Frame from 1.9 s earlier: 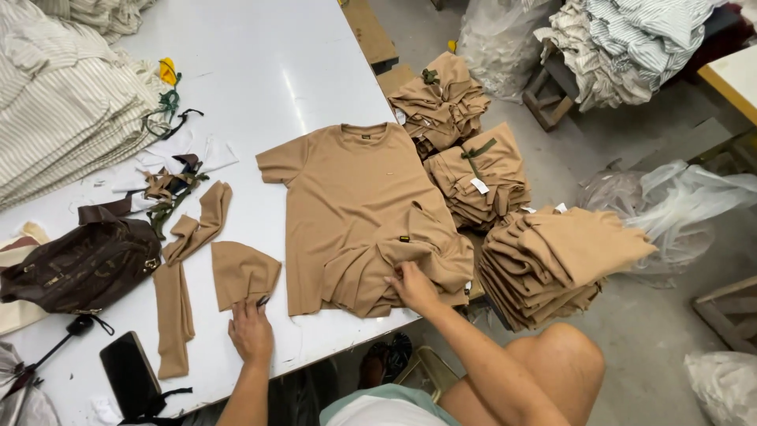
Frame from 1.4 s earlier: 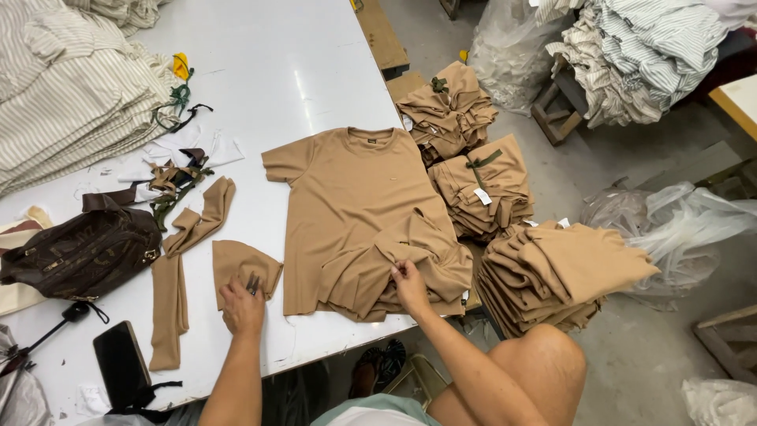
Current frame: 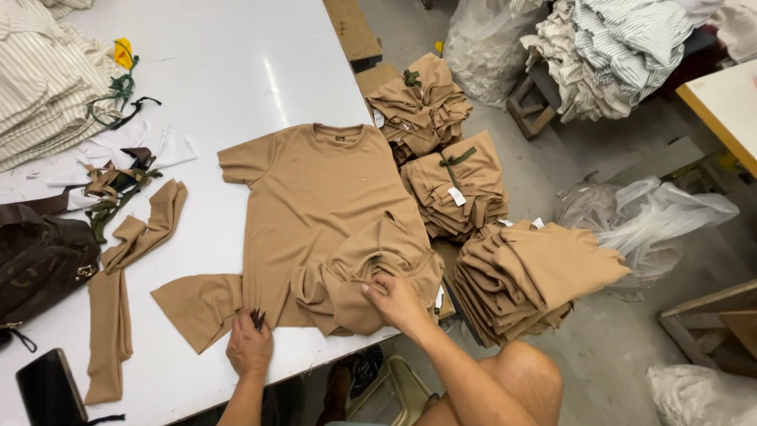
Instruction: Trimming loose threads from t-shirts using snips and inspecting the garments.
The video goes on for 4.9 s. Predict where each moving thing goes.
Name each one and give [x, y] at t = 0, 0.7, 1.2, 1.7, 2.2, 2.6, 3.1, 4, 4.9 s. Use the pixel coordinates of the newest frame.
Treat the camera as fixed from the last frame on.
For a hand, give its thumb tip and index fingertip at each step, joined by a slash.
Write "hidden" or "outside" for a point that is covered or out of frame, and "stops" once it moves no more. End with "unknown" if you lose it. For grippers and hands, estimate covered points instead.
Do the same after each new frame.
blue-handled thread snips: [258, 319] [225, 309] [180, 315] [295, 295] [333, 309] [323, 284] [260, 278] [304, 310] hidden
crumpled tan t-shirt: [369, 282] [359, 278] [364, 278] [356, 276] [361, 282] [365, 280] [362, 280] [359, 287] [352, 293]
tan sleeve-shaped fabric piece: [202, 306] [196, 299] [174, 314] [177, 320] stops
left hand: [261, 318]/[251, 310] [233, 306]/[221, 301] [208, 308]/[176, 300] [323, 277]/[314, 273] [355, 309]/[347, 290] [349, 290]/[341, 284] [269, 276]/[260, 270] [321, 299]/[320, 300] [315, 348]/[312, 347]
right hand: [363, 286]/[368, 295] [381, 268]/[379, 273] [386, 274]/[382, 277] [389, 275]/[384, 280] [378, 281]/[376, 285] [380, 277]/[378, 280] [389, 277]/[388, 280] [392, 282]/[387, 283] [346, 357]/[347, 362]

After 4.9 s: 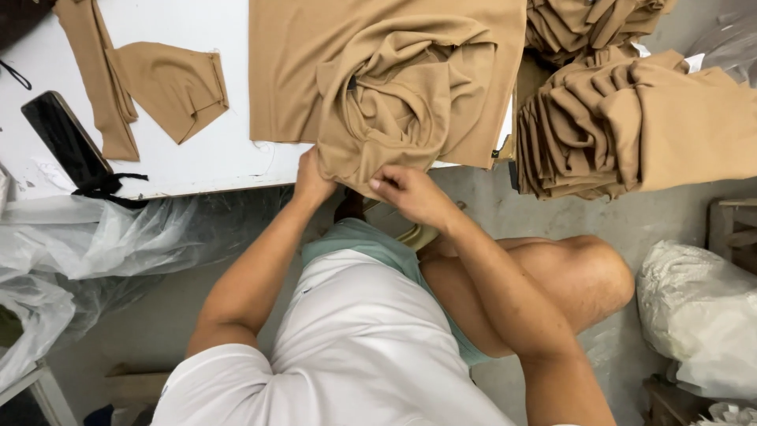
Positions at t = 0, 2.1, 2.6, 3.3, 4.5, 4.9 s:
blue-handled thread snips: hidden hidden [241, 46] [277, 88] [360, 72] [380, 73]
crumpled tan t-shirt: [396, 104] [412, 102] [414, 98] [407, 111] [428, 117] [429, 117]
tan sleeve-shaped fabric piece: [174, 86] [277, 27] [305, 34] [179, 82] stops
flat tan t-shirt with chest logo: [355, 24] [369, 17] [383, 14] outside stops
left hand: [341, 157]/[337, 155] outside [269, 43]/[261, 41] [287, 78]/[281, 76] [388, 73]/[379, 65] [412, 73]/[409, 62]
right hand: [374, 183]/[373, 187] [498, 104]/[478, 97] [496, 100]/[481, 93] [463, 86]/[453, 88] [458, 72]/[457, 67] [435, 88]/[435, 71]

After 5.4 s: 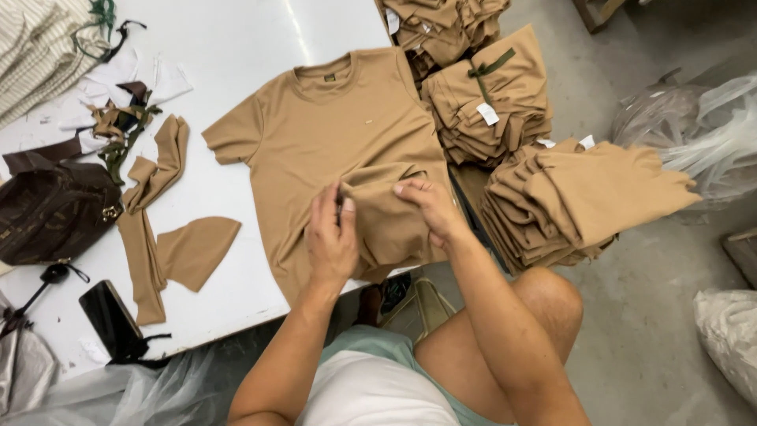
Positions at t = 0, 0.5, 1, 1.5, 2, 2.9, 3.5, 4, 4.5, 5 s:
blue-handled thread snips: [338, 211] [375, 230] [374, 222] [377, 222] [377, 223] [371, 223] [330, 224] [352, 232] [359, 227] [327, 219]
crumpled tan t-shirt: [384, 219] [367, 213] [361, 212] [361, 214] [362, 214] [361, 215] [372, 219] [365, 216] [369, 224] [371, 217]
left hand: [347, 202]/[338, 180] [387, 226]/[374, 197] [386, 226]/[372, 199] [388, 227]/[373, 200] [389, 229]/[375, 203] [381, 226]/[365, 200] [346, 215]/[341, 199] [370, 220]/[370, 220] [370, 217]/[366, 226] [343, 211]/[347, 217]
right hand: [400, 187]/[395, 184] [396, 199]/[383, 191] [385, 214]/[375, 198] [389, 216]/[379, 200] [388, 218]/[378, 200] [383, 218]/[370, 211] [383, 212]/[379, 201] [378, 221]/[369, 204] [378, 223]/[369, 209] [374, 222]/[365, 216]

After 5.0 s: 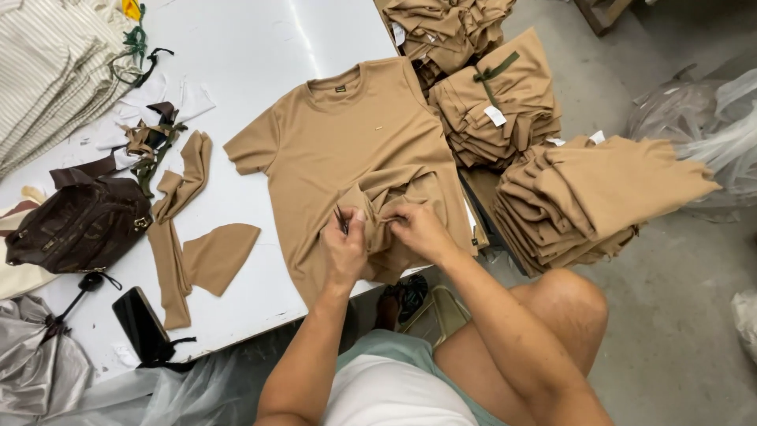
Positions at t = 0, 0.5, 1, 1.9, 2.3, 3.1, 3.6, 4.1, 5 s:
blue-handled thread snips: [342, 221] [357, 224] [360, 223] [362, 228] [357, 227] [322, 174] [356, 196] [253, 177] [361, 218]
crumpled tan t-shirt: [384, 219] [379, 214] [379, 210] [397, 210] [390, 208] [401, 189] [411, 194] [354, 196] [384, 226]
left hand: [358, 213]/[361, 220] [377, 213]/[378, 208] [382, 209]/[376, 199] [378, 212]/[375, 223] [369, 214]/[372, 226] [326, 141]/[329, 156] [367, 164]/[368, 186] [254, 140]/[257, 164] [370, 229]/[367, 223]
right hand: [387, 224]/[379, 218] [385, 213]/[384, 203] [384, 213]/[378, 204] [374, 227]/[370, 217] [366, 218]/[363, 208] [390, 138]/[394, 134] [374, 200]/[407, 206] [331, 188]/[323, 186] [382, 225]/[394, 231]

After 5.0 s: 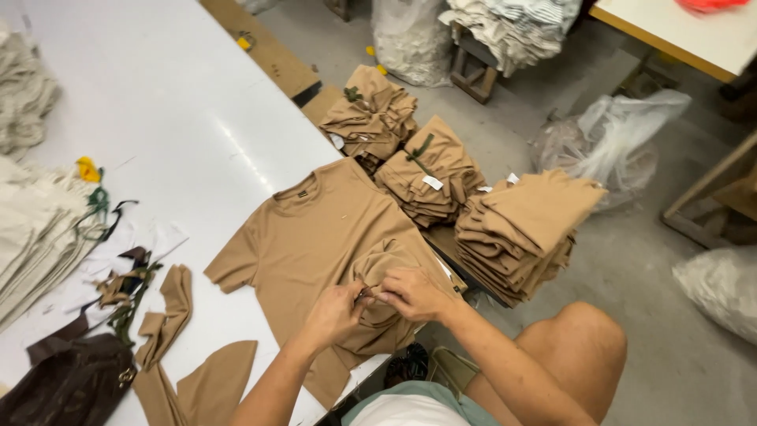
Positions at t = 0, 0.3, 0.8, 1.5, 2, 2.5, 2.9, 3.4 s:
blue-handled thread snips: [358, 296] [340, 288] [323, 282] [299, 273] [336, 259] [347, 278] [314, 278] hidden
crumpled tan t-shirt: [381, 296] [371, 294] [364, 298] [362, 299] [374, 297] [376, 298] [371, 296] [374, 289]
left hand: [369, 303]/[365, 299] [349, 287]/[345, 291] [321, 276]/[321, 275] [291, 248]/[306, 247] [341, 242]/[356, 246] [338, 252]/[347, 250] [312, 249]/[324, 249] [352, 294]/[360, 290]
right hand: [380, 295]/[390, 298] [372, 290]/[379, 289] [377, 278]/[387, 289] [390, 272]/[392, 280] [367, 274]/[361, 270] [370, 278]/[374, 285] [387, 280]/[391, 290] [377, 271]/[389, 282]

